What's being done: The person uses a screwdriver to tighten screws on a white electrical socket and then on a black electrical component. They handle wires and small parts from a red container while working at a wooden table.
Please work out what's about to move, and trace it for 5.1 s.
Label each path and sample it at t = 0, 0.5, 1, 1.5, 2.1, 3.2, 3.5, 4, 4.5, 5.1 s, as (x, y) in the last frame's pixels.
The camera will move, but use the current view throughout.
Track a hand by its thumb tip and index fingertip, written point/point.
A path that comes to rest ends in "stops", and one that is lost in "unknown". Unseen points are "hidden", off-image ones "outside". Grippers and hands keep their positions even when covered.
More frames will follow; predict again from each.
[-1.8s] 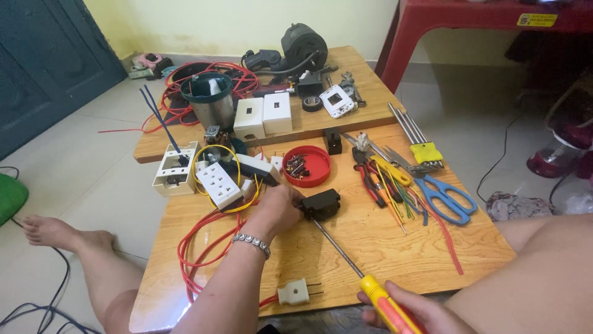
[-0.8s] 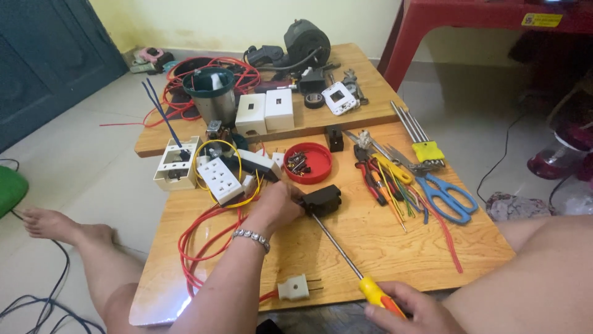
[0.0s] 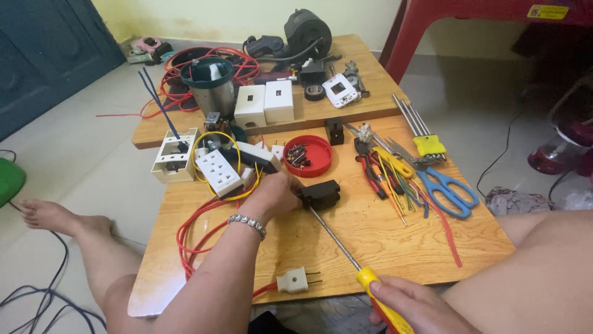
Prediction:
yellow and orange screwdriver: (362, 273) (367, 274) (368, 277) (363, 274) (365, 280) (348, 184) (348, 184) (348, 184) (364, 188) (375, 196)
black electrical component with blue wires: (321, 195) (320, 194) (315, 190) (320, 193) (321, 196) (332, 221) (343, 207) (336, 200) (304, 202) (307, 196)
left hand: (294, 204)/(301, 194) (296, 207)/(300, 198) (293, 205)/(298, 198) (294, 204)/(299, 195) (293, 205)/(300, 197) (323, 178)/(318, 185) (328, 181)/(329, 180) (350, 232)/(328, 181) (307, 222)/(298, 186) (311, 208)/(298, 178)
right hand: (376, 283)/(364, 298) (378, 294)/(370, 281) (378, 301)/(379, 279) (373, 294)/(368, 278) (379, 285)/(363, 296) (325, 230)/(340, 187) (327, 225)/(341, 199) (348, 191)/(347, 185) (350, 213)/(362, 190) (381, 198)/(376, 191)

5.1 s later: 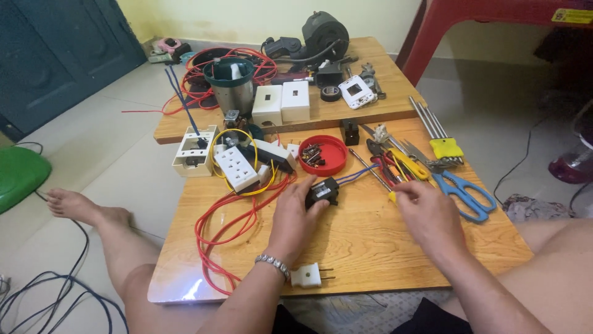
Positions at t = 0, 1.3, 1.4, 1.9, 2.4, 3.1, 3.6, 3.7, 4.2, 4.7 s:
yellow and orange screwdriver: (391, 195) (392, 195) (392, 195) (392, 195) (392, 195) (396, 197) (395, 196) (395, 196) (405, 200) (408, 251)
black electrical component with blue wires: (323, 192) (324, 189) (324, 189) (324, 189) (324, 189) (324, 189) (324, 189) (324, 189) (327, 187) (330, 175)
short yellow wire: (403, 174) (403, 174) (405, 183) (352, 186) (307, 188) (287, 228) (287, 230) (287, 229) (259, 228) (259, 228)
left hand: (327, 204)/(316, 175) (312, 183)/(305, 176) (311, 183)/(305, 176) (303, 179)/(301, 173) (308, 188)/(304, 179) (293, 210)/(293, 201) (295, 204)/(294, 200) (294, 205)/(298, 196) (309, 201)/(311, 186) (312, 185)/(310, 175)
right hand: (397, 198)/(391, 191) (422, 201)/(429, 205) (418, 205)/(432, 216) (398, 210)/(405, 207) (357, 217)/(361, 219) (402, 226)/(418, 207) (401, 225)/(416, 207) (404, 224)/(416, 204) (421, 212)/(421, 226) (432, 280)/(425, 279)

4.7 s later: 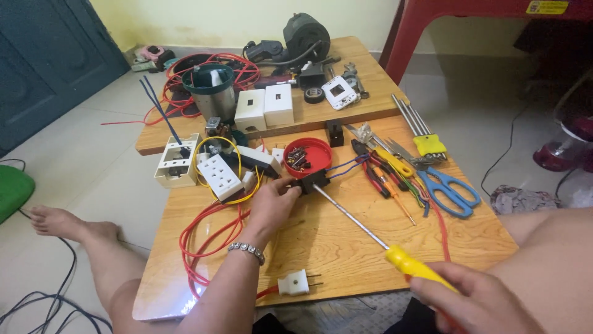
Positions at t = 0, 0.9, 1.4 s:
yellow and orange screwdriver: (395, 254) (366, 258) (363, 259)
left hand: (295, 192)/(293, 182) (303, 208)/(303, 188) (305, 209)/(304, 181)
right hand: (419, 283)/(413, 282) (388, 274)/(385, 307) (397, 271)/(362, 282)

